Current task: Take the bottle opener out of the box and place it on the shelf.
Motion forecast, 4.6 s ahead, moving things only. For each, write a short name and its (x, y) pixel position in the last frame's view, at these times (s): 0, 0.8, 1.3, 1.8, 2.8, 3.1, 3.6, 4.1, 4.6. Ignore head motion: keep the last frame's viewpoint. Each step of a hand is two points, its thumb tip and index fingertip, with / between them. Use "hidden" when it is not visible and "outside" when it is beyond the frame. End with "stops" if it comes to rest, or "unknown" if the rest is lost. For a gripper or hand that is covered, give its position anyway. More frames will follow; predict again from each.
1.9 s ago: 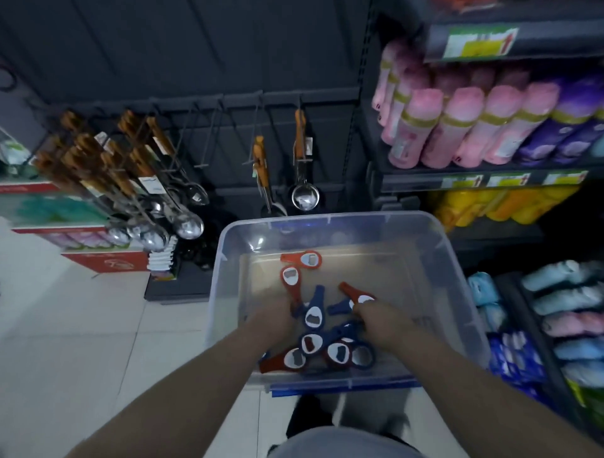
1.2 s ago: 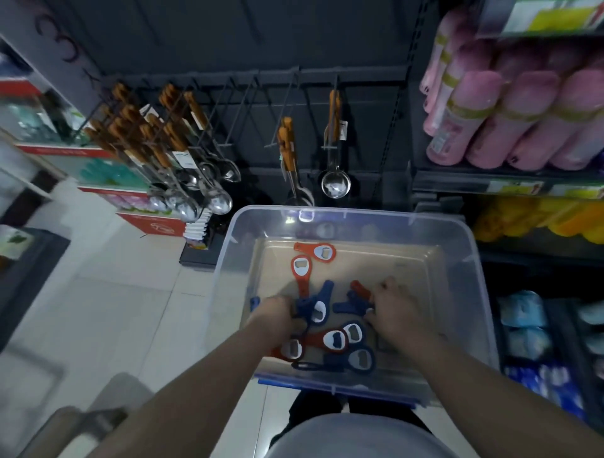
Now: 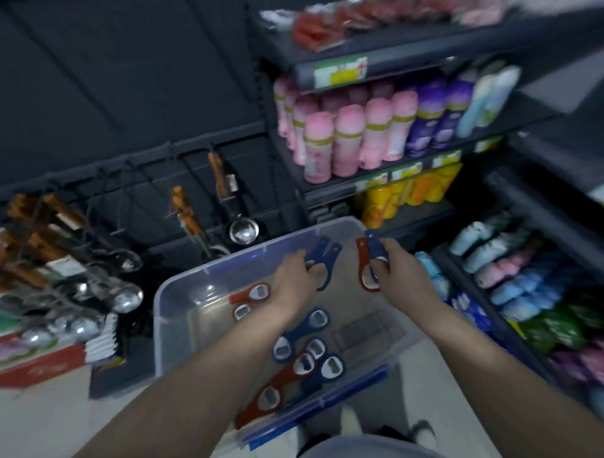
bunch of blue bottle openers: (323, 259) outside outside hidden hidden hidden hidden hidden hidden
red and blue bottle opener pair: (370, 260) outside outside hidden hidden hidden hidden hidden hidden
red and blue bottle opener pair: (293, 354) (293, 354) (293, 354) (293, 354) (293, 354) (293, 354) (283, 348) (283, 329) (254, 329)
bunch of blue bottle openers: hidden hidden hidden hidden (312, 323) (312, 323) (305, 327) (325, 310) (305, 353)
left hand: (317, 265)/(312, 268) outside outside outside (284, 336)/(282, 330) (279, 361)/(268, 360) (282, 370)/(276, 365) (288, 329)/(272, 339) (260, 335)/(250, 334)
right hand: (375, 259)/(375, 254) outside outside outside (368, 311)/(359, 306) (340, 347)/(335, 346) (322, 327)/(308, 313) (331, 310)/(334, 304) (315, 348)/(313, 338)

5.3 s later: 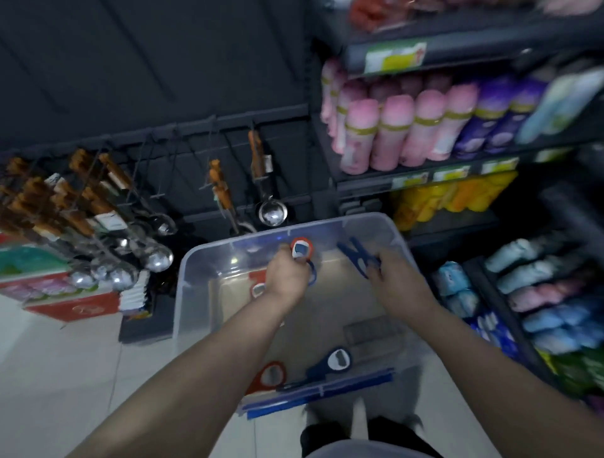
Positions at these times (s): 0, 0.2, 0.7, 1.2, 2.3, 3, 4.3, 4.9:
red and blue bottle opener pair: (303, 257) (393, 247) outside outside hidden hidden hidden hidden
bunch of blue bottle openers: (360, 257) (470, 252) outside outside outside hidden hidden hidden
bunch of blue and red bottle openers: (332, 363) (332, 363) (332, 363) (332, 363) (332, 363) (332, 363) (318, 371) (327, 332)
red bottle opener: (268, 377) (268, 377) (268, 377) (268, 377) (268, 377) (268, 377) (254, 312) (292, 379)
left hand: (301, 255)/(295, 253) (394, 241)/(389, 241) outside outside outside (274, 318)/(275, 315) (256, 304)/(247, 321) (310, 379)/(301, 380)
right hand: (370, 263)/(372, 267) (478, 257)/(482, 253) outside outside outside (360, 302)/(350, 295) (324, 360)/(321, 354) (332, 332)/(335, 328)

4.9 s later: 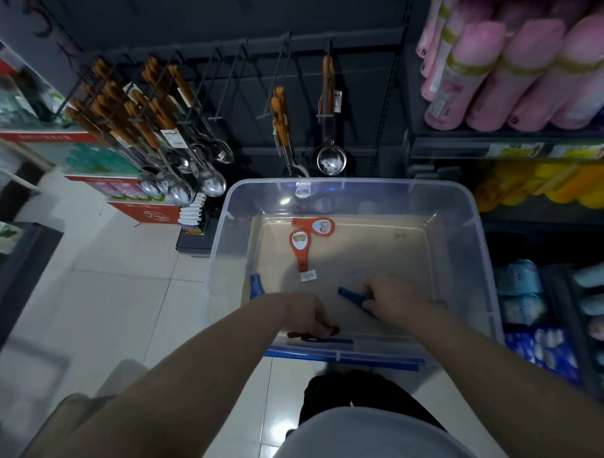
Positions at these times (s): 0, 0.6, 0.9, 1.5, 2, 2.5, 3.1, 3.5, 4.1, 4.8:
bunch of blue and red bottle openers: (359, 299) (366, 291) (343, 272) (350, 273) (359, 266) (361, 262) (570, 252) outside outside outside
red bottle opener: (311, 333) (333, 297) (321, 281) (343, 270) (367, 256) (374, 253) (602, 255) hidden hidden hidden
blue and red bottle opener pair: (256, 286) (256, 286) (256, 286) (279, 263) (294, 248) (310, 240) (519, 222) hidden hidden hidden
left hand: (329, 337)/(320, 336) (325, 306)/(323, 306) (329, 294)/(332, 292) (290, 287)/(285, 272) (294, 253)/(286, 259) (313, 249)/(301, 238) (490, 213)/(498, 213) outside outside outside
right hand: (363, 301)/(368, 298) (367, 291)/(372, 295) (345, 277)/(349, 270) (362, 274)/(362, 267) (372, 268)/(377, 261) (380, 262)/(385, 256) (580, 259)/(601, 246) unknown

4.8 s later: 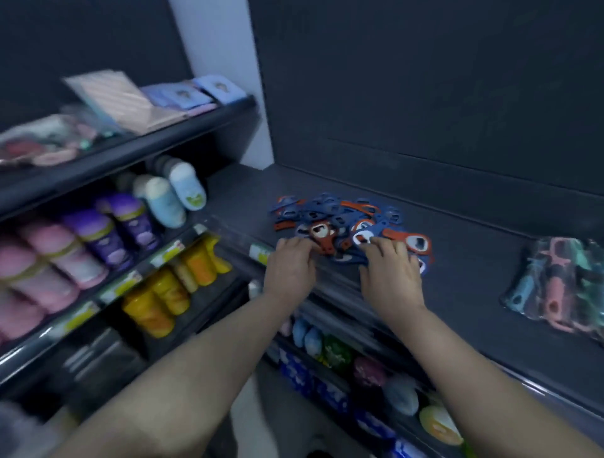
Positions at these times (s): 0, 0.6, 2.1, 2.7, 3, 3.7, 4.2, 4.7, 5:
red bottle opener: outside outside outside (182, 307) (305, 251) (319, 206) (334, 213) (385, 232) (404, 238)
blue bottle opener: hidden outside outside (216, 312) (361, 266) (348, 209) hidden hidden hidden
pile of red and blue bottle openers: (347, 227) (347, 227) (347, 227) (347, 227) (347, 227) (353, 234) (368, 242) (422, 267) (430, 273)
left hand: (307, 257)/(317, 249) outside outside (172, 324)/(173, 313) (299, 260)/(296, 252) (313, 202)/(307, 191) (329, 213)/(328, 196) (381, 234)/(374, 213) (395, 229)/(388, 208)
right hand: (362, 271)/(364, 249) (98, 428)/(87, 417) outside (243, 308)/(258, 290) (369, 267)/(382, 250) (353, 208)/(367, 190) (331, 213)/(356, 198) (384, 232)/(410, 216) (429, 232)/(432, 222)

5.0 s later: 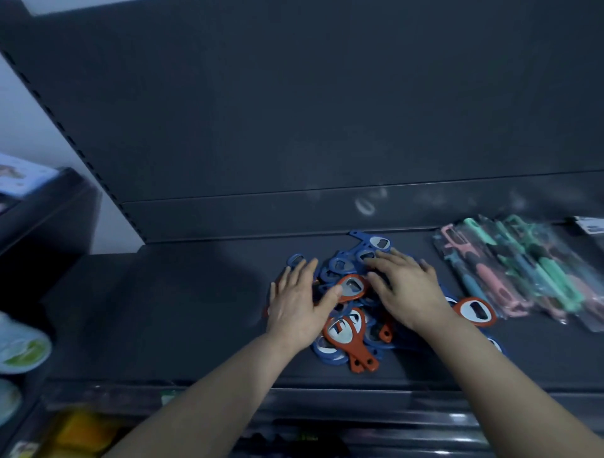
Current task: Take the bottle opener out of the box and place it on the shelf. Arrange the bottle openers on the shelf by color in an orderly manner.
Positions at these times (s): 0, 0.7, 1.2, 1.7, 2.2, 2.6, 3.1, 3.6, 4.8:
blue bottle opener: hidden (301, 284) (284, 296) (246, 291) (202, 272) (188, 270) (214, 263) (196, 261) (196, 261)
blue bottle opener: hidden hidden (299, 308) (281, 294) (196, 277) (183, 278) (203, 269) (190, 267) (190, 267)
blue bottle opener: hidden hidden (301, 263) (301, 263) (301, 263) (301, 263) (301, 263) (302, 263) (173, 277)
blue bottle opener: hidden hidden hidden hidden hidden hidden hidden (333, 261) (189, 294)
left hand: (337, 285)/(314, 258) (290, 296)/(296, 283) (268, 285)/(288, 276) (228, 300)/(229, 277) (176, 275)/(177, 255) (164, 278)/(165, 255) (192, 262)/(194, 248) (304, 264)/(307, 244) (171, 284)/(168, 270)
right hand: (371, 272)/(365, 256) (328, 300)/(336, 290) (321, 291)/(311, 281) (296, 292)/(293, 282) (197, 280)/(207, 261) (179, 278)/(177, 257) (237, 279)/(239, 263) (339, 256)/(353, 245) (211, 290)/(204, 279)

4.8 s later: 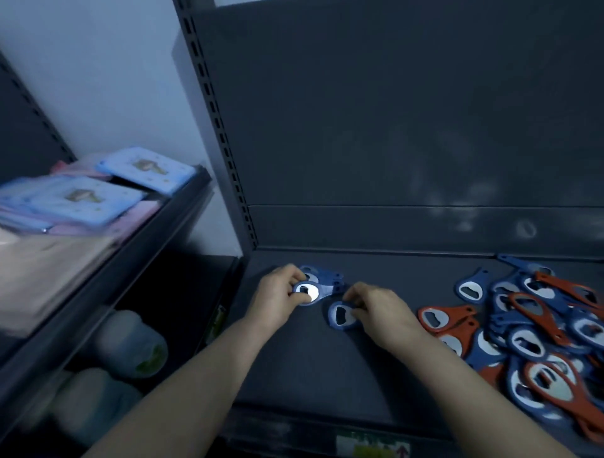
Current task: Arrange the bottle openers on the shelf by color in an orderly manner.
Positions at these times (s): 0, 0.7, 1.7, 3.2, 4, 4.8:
blue bottle opener: (319, 275) (319, 275) (324, 256) (313, 257) stops
blue bottle opener: (325, 280) (325, 280) (328, 267) (311, 266) stops
blue bottle opener: (312, 292) (305, 286) (327, 275) (310, 274) stops
blue bottle opener: (343, 314) (308, 296) (329, 283) (316, 281) stops
blue bottle opener: (473, 287) (473, 287) (473, 287) (442, 279) (314, 294) (302, 287)
blue bottle opener: hidden hidden hidden (478, 300) (346, 304) (305, 294)
left hand: (308, 299)/(304, 283) (290, 286)/(294, 272) (315, 270)/(316, 257) (433, 276)/(432, 269) (310, 290)/(311, 277) (304, 297)/(298, 279)
right hand: (358, 310)/(345, 297) (313, 285)/(312, 265) (344, 281)/(338, 258) (481, 313)/(486, 290) (364, 300)/(347, 290) (315, 285)/(311, 272)

